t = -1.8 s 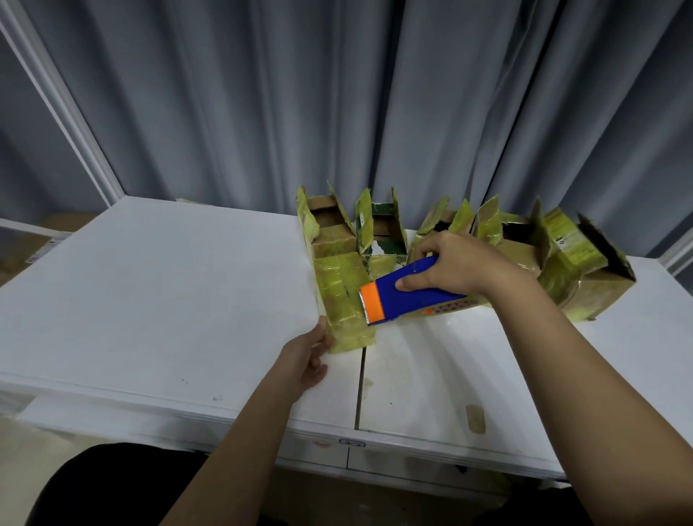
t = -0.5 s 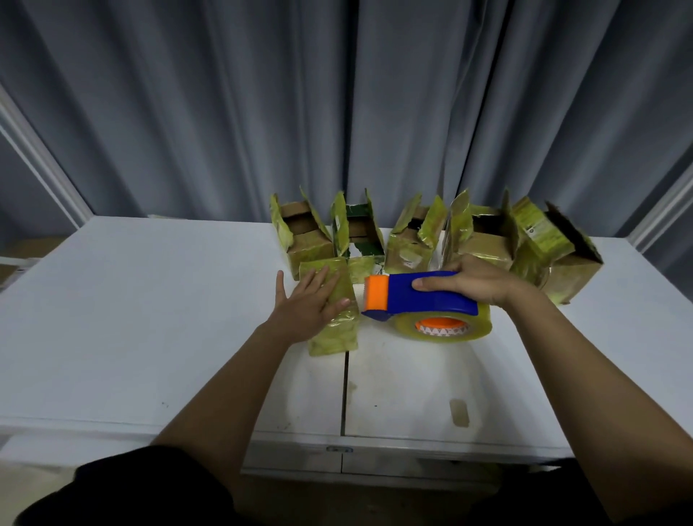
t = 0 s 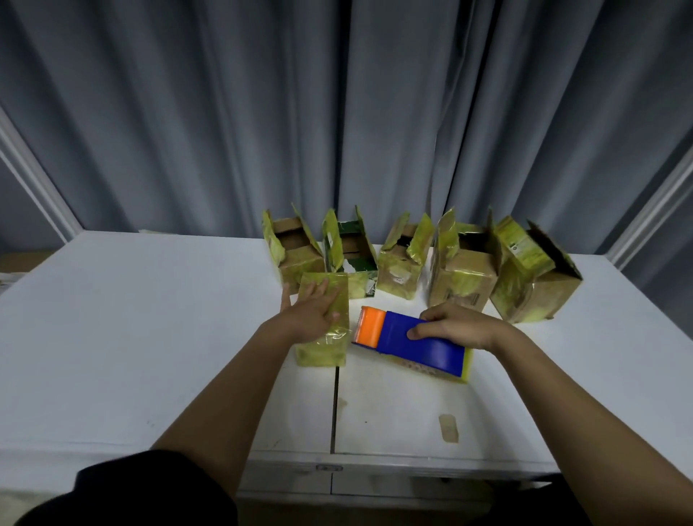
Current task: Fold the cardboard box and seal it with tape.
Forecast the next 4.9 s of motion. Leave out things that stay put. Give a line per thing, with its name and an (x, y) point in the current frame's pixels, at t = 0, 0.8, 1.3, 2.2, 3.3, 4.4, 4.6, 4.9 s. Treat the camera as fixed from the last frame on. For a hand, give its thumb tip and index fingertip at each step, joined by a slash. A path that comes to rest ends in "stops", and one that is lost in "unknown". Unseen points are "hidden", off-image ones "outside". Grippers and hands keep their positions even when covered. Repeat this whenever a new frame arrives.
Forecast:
blue and orange tape dispenser: (414, 342) (416, 356) (442, 369) (441, 360) (408, 348) (415, 338) (426, 340) (428, 347)
left hand: (337, 310)/(339, 281) (350, 311)/(348, 284) (351, 311)/(352, 284) (346, 305)/(351, 281) (358, 318)/(353, 282) (353, 316)/(351, 283) (353, 310)/(351, 282) (340, 308)/(343, 283)
right hand: (406, 330)/(420, 343) (396, 344)/(409, 359) (427, 361)/(442, 360) (439, 375)/(420, 320) (395, 357)/(378, 331) (412, 346)/(379, 315) (426, 374)/(403, 337) (405, 372)/(399, 355)

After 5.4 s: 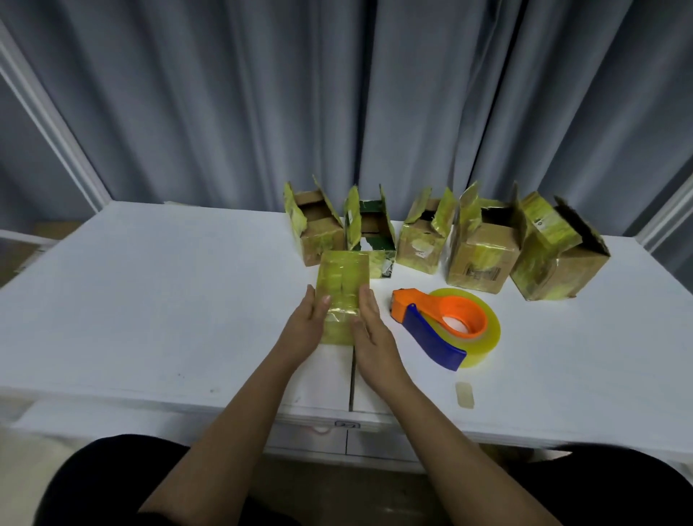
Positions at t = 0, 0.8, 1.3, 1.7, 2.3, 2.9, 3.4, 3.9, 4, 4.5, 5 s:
small cardboard box covered in yellow tape: (342, 296) (336, 298) (341, 299) (338, 293) (340, 294) (338, 298) (301, 291) (304, 288) (303, 286) (324, 322) (351, 317)
blue and orange tape dispenser: (446, 324) (446, 324) (446, 324) (446, 324) (446, 324) (446, 324) (446, 324) (446, 324) (446, 324) (443, 322) (446, 309)
left hand: (333, 296)/(316, 283) (331, 311)/(331, 286) (330, 311)/(316, 278) (330, 300)/(292, 276) (322, 324)/(297, 293) (371, 324)/(304, 287) (281, 311)/(261, 284) (354, 290)/(316, 262) (344, 294)/(319, 256) (347, 358)/(345, 303) (324, 320)/(376, 296)
right hand: (352, 315)/(358, 285) (351, 319)/(356, 292) (365, 313)/(368, 289) (352, 322)/(344, 304) (355, 325)/(349, 301) (377, 326)/(346, 297) (329, 306)/(321, 279) (384, 311)/(367, 286) (386, 313)/(373, 290) (408, 296)/(419, 280) (427, 326)/(445, 320)

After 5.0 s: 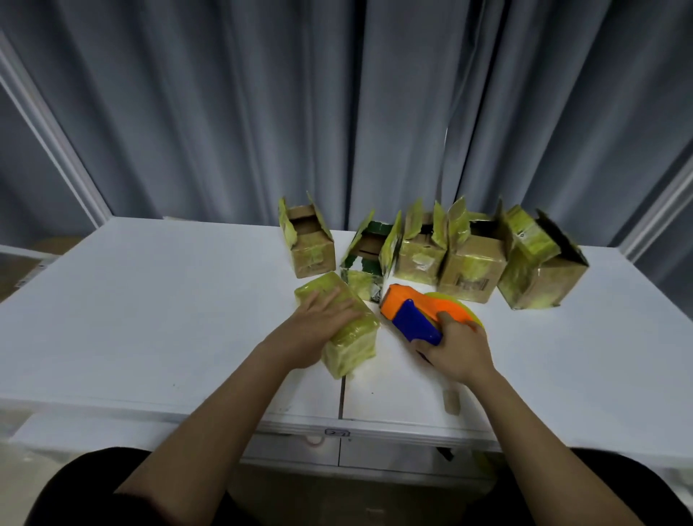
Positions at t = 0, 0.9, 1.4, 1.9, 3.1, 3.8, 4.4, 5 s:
blue and orange tape dispenser: (431, 318) (434, 282) (425, 282) (427, 286) (424, 292) (419, 294) (437, 280) (424, 295)
left hand: (315, 329)/(365, 306) (382, 267)/(386, 252) (387, 247)/(401, 219) (405, 248)/(410, 244) (417, 240)/(412, 245) (410, 249)/(404, 253) (393, 272)/(389, 254) (390, 239)/(385, 244)
right hand: (414, 335)/(431, 328) (413, 319)/(435, 304) (422, 324)/(430, 299) (426, 329)/(430, 305) (414, 328)/(425, 303) (406, 327)/(424, 311) (424, 320)/(443, 301) (419, 320)/(432, 272)

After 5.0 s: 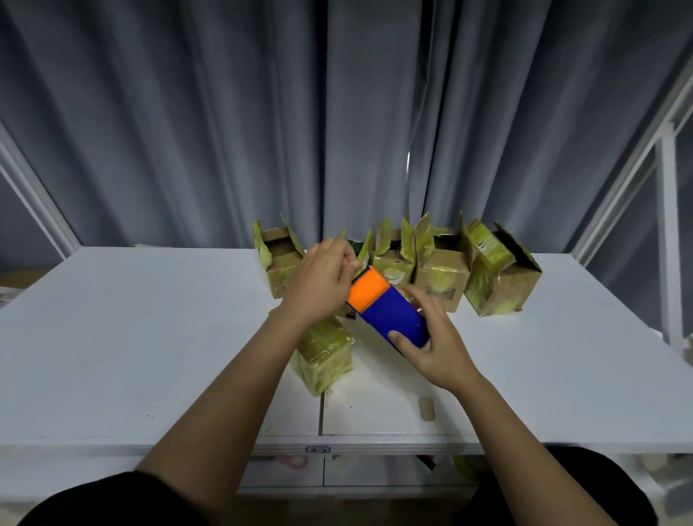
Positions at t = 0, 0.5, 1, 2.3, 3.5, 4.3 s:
blue and orange tape dispenser: (390, 307) (392, 295) (391, 298) (387, 308) (369, 314) (365, 311)
left hand: (357, 256)/(352, 262) (345, 258)/(341, 267) (336, 267)/(333, 272) (306, 267)/(308, 270) (290, 350)/(287, 361) (289, 352)/(284, 348)
right hand: (388, 331)/(397, 285) (397, 323)/(403, 272) (394, 326)/(407, 289) (404, 336)/(393, 274) (398, 327)/(366, 286) (387, 313)/(362, 277)

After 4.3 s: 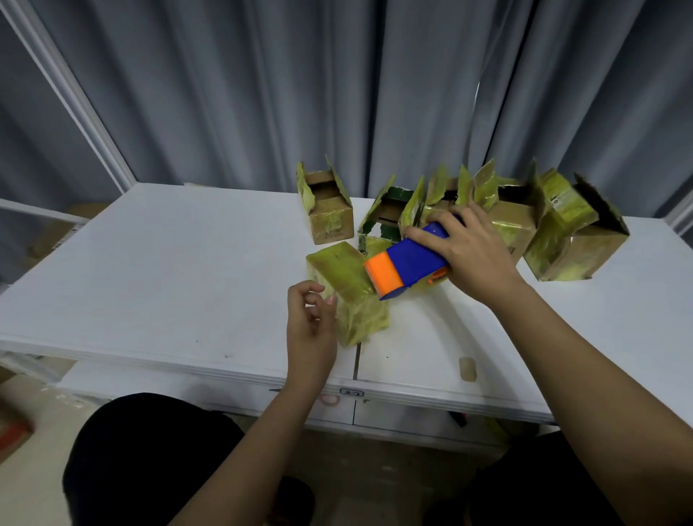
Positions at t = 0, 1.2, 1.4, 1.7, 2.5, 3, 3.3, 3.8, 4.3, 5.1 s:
small cardboard box covered in yellow tape: (348, 293) (340, 280) (342, 287) (335, 288) (339, 285) stops
blue and orange tape dispenser: (412, 262) (404, 276) (400, 289) (394, 303) (401, 300) (426, 299) (416, 310) (414, 310) (467, 306) (432, 306)
left hand: (330, 296)/(324, 291) (397, 314)/(346, 255) (370, 320)/(348, 260) (348, 322)/(346, 262) (362, 314)/(352, 268) (356, 315)/(349, 270) (352, 316)/(350, 268) (358, 318)/(351, 272) (353, 316)/(347, 282) (364, 286)/(352, 272)
right hand: (436, 266)/(413, 224) (425, 302)/(406, 242) (424, 298)/(413, 245) (408, 314)/(417, 271) (427, 315)/(410, 265) (453, 306)/(426, 258) (419, 329)/(412, 273) (418, 326)/(397, 276) (467, 317)/(440, 266) (424, 305)/(389, 281)

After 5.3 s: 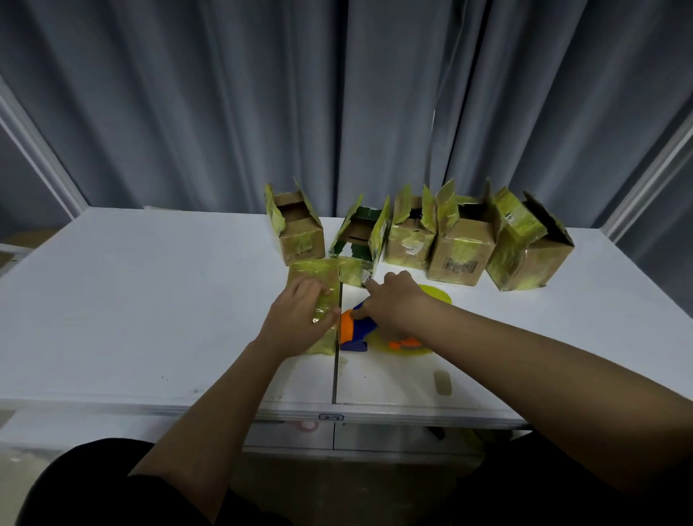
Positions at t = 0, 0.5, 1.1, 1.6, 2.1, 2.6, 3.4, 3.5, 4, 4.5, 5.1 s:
blue and orange tape dispenser: (392, 321) (398, 330) (418, 307) (428, 316) (422, 323) stops
left hand: (337, 308)/(325, 296) (332, 307)/(323, 294) (334, 306)/(324, 295) (324, 291)/(326, 291) (320, 299)/(326, 283) (295, 315)/(282, 297) (281, 322)/(283, 318) (279, 330)/(281, 318) (287, 346)/(279, 314) (308, 325)/(283, 331) (270, 324)/(270, 300)
right hand: (380, 320)/(352, 307) (378, 333)/(356, 319) (428, 326)/(396, 286) (416, 349)/(404, 316) (338, 318)/(325, 292) (338, 324)/(321, 302) (347, 322)/(332, 319) (342, 330)/(334, 322) (332, 343)/(336, 311) (330, 327)/(342, 323) (305, 332)/(301, 303)

